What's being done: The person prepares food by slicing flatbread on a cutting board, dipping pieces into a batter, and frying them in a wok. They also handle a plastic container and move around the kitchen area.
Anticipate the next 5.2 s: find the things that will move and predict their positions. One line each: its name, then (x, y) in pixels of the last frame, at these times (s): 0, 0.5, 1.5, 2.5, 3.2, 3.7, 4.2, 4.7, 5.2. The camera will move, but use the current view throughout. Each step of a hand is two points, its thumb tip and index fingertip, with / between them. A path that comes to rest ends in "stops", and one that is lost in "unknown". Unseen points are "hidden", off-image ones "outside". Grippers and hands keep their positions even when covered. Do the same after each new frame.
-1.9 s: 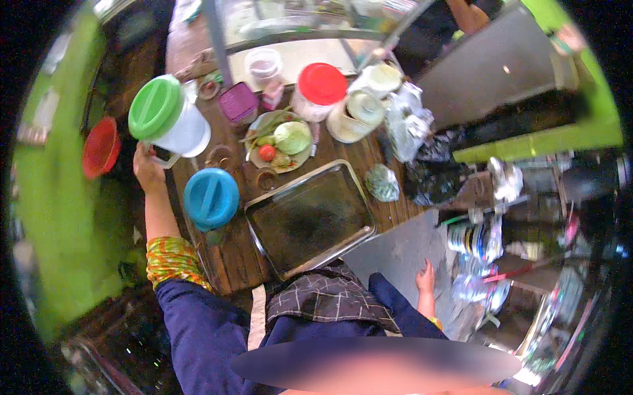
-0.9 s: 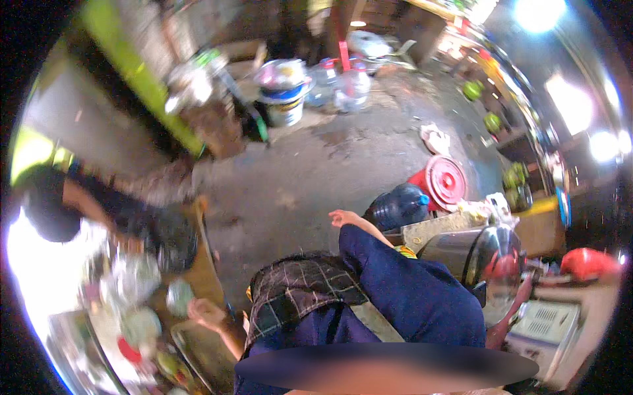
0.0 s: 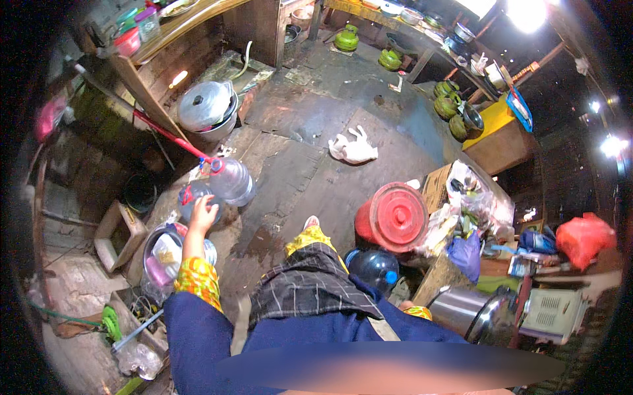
kitchen knife with black handle: hidden hidden (433, 33) (433, 33) (434, 35) (440, 44) stops
left hand: (214, 210)/(210, 200) (230, 229)/(228, 231) (301, 62)/(299, 64) (397, 36)/(394, 36) (431, 45)/(429, 45) (432, 44)/(427, 39) unknown
right hand: (388, 300)/(392, 298) (369, 155)/(371, 149) (412, 116)/(415, 119) (445, 57)/(444, 58) (437, 43)/(433, 40) (441, 51)/(438, 54) stops

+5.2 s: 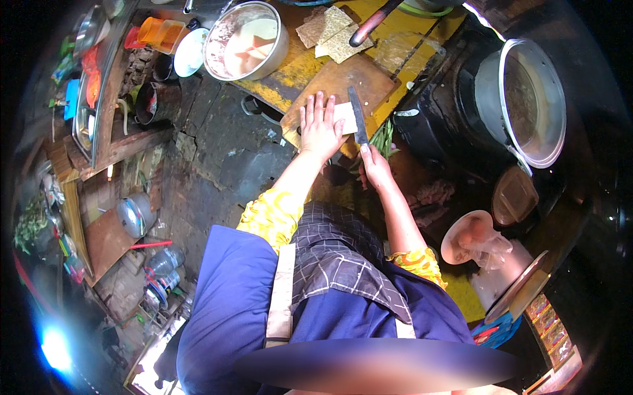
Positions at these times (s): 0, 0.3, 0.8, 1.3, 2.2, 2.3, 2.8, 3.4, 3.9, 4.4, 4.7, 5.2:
kitchen knife with black handle: (360, 128) (357, 121) (354, 134) (359, 142) (354, 150) (362, 146) (359, 133) (354, 137) (354, 143) (363, 144) (366, 141) (358, 131)
pale rectangular tempeh block: (341, 118) (341, 119) (341, 119) (341, 120) (342, 119) (350, 118) (348, 115) (347, 115) (347, 115) (356, 113) stops
right hand: (362, 146)/(360, 154) (359, 141)/(357, 149) (355, 150)/(357, 153) (359, 160)/(363, 164) (356, 162)/(360, 166) (362, 160)/(364, 165) (360, 147)/(364, 153) (355, 149)/(360, 153) (356, 157)/(362, 162) (365, 157)/(370, 162) (369, 153)/(374, 160) (360, 142)/(366, 144)

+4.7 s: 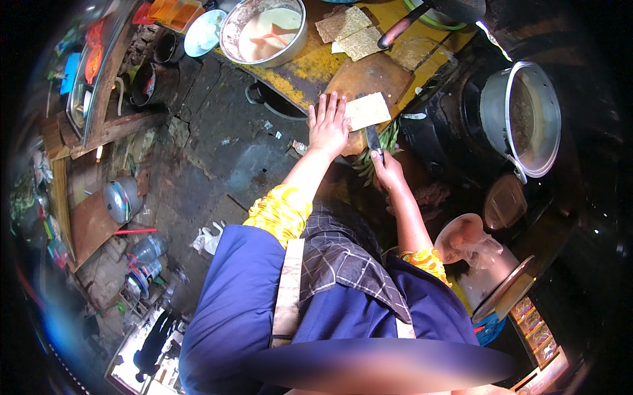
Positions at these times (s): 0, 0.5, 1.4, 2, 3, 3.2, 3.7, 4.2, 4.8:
kitchen knife with black handle: (373, 139) (365, 128) (364, 142) (362, 136) (364, 155) (366, 168) (394, 177) (396, 174) (374, 91)
thin tempeh slice: hidden hidden hidden hidden hidden hidden (364, 93) (356, 38) (355, 31)
left hand: (346, 121)/(342, 98) (346, 121)/(342, 97) (346, 120)/(340, 96) (344, 125)/(337, 106) (350, 121)/(342, 107) (367, 130)/(361, 102) (351, 103)/(349, 97) (341, 44)/(339, 36) (280, 177)/(274, 163)
right hand: (372, 151)/(376, 158) (365, 139)/(369, 142) (365, 157)/(368, 162) (365, 151)/(371, 157) (371, 180)/(382, 182) (371, 190)/(382, 192) (390, 198)/(394, 204) (390, 201)/(393, 208) (379, 122)/(389, 101)

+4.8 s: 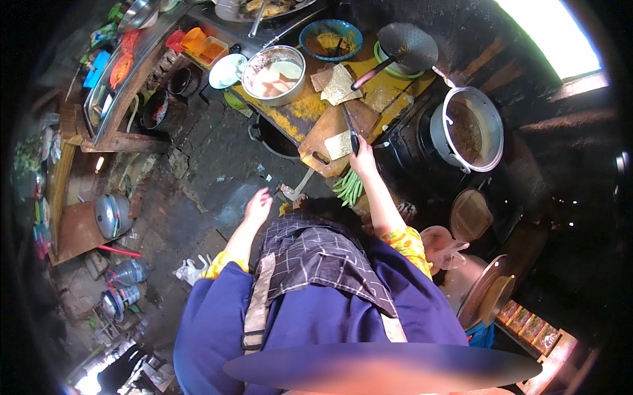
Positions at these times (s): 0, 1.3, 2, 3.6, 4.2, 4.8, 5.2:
kitchen knife with black handle: (351, 129) (284, 83) (284, 83) (284, 83) (284, 83) (284, 83) hidden
round skimmer with reddish handle: (407, 48) outside outside outside outside outside outside
long metal spatula: (258, 19) (258, 19) outside outside outside outside outside
golden fried fritters: (269, 6) (269, 6) (269, 6) (272, 3) outside outside outside
left hand: (271, 199)/(267, 187) (270, 54)/(277, 55) (213, 25)/(210, 25) (238, 29)/(232, 33) (251, 24)/(246, 28) (250, 25)/(245, 28) (238, 25)/(231, 29)
right hand: (354, 154)/(363, 137) (328, 90)/(328, 88) (321, 5)/(328, 2) (319, 16)/(329, 13) (304, 7)/(303, 11) (323, 14)/(328, 17) (322, 8)/(325, 13)

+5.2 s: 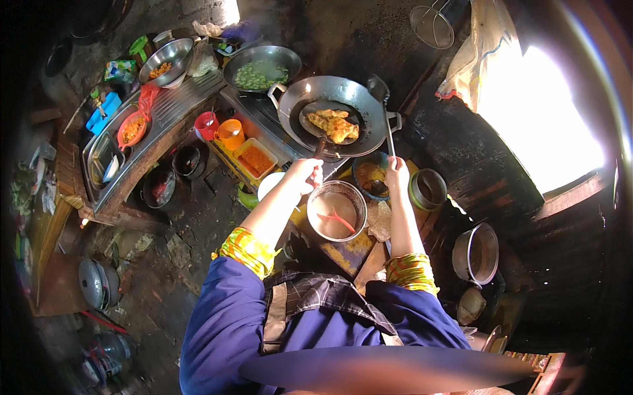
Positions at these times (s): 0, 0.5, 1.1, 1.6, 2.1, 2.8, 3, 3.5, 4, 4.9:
round skimmer with reddish handle: (327, 123) (309, 121) (313, 116) (339, 109) (341, 111) (340, 116) (336, 116) (330, 116) (330, 106) (450, 206)
long metal spatula: (384, 109) (373, 144) (371, 126) (373, 135) (375, 124) (386, 124) (386, 130) (385, 127) (347, 157) (445, 225)
golden fried fritters: (334, 125) (318, 114) (324, 111) (345, 107) (345, 110) (344, 114) (342, 113) (336, 113) (334, 108) (443, 199)
left hand: (322, 160)/(317, 165) (323, 146)/(318, 151) (314, 154)/(306, 162) (304, 153)/(299, 158) (309, 155)/(296, 161) (312, 160)/(305, 165) (314, 159)/(304, 165) (317, 160)/(306, 167) (315, 173)/(313, 173) (424, 232)/(424, 233)
right hand: (391, 155)/(389, 157) (385, 166)/(380, 170) (378, 168)/(379, 175) (370, 176)/(370, 187) (369, 176)/(368, 186) (377, 172)/(374, 183) (381, 174)/(378, 184) (386, 176)/(384, 184) (364, 184)/(360, 197) (440, 230)/(432, 234)

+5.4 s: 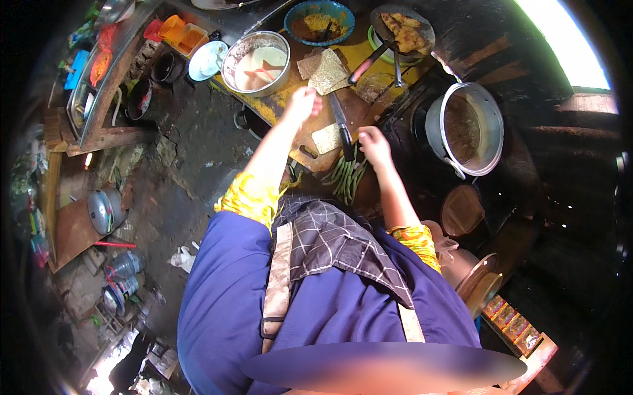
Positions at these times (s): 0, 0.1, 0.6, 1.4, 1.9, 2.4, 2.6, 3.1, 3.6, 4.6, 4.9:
kitchen knife with black handle: (342, 125) (340, 120) (358, 135) (345, 153) (344, 156) (343, 157) (341, 157) (342, 149) (338, 149) (339, 150) (337, 158)
left hand: (315, 92)/(317, 92) (321, 128)/(315, 119) (333, 146)/(329, 125) (330, 144)/(331, 125) (329, 147)/(333, 130) (326, 147)/(333, 129) (326, 147)/(333, 128) (328, 147)/(331, 128) (328, 148)/(330, 128) (327, 146)/(328, 125) (327, 145)/(326, 123)
right hand: (359, 133)/(361, 128) (345, 146)/(352, 129) (365, 155)/(362, 151) (341, 176)/(338, 179) (337, 179)/(335, 180) (335, 180)/(333, 180) (333, 180)/(333, 180) (330, 171)/(333, 176) (327, 172)/(331, 175) (333, 165)/(338, 168) (330, 172)/(336, 174)

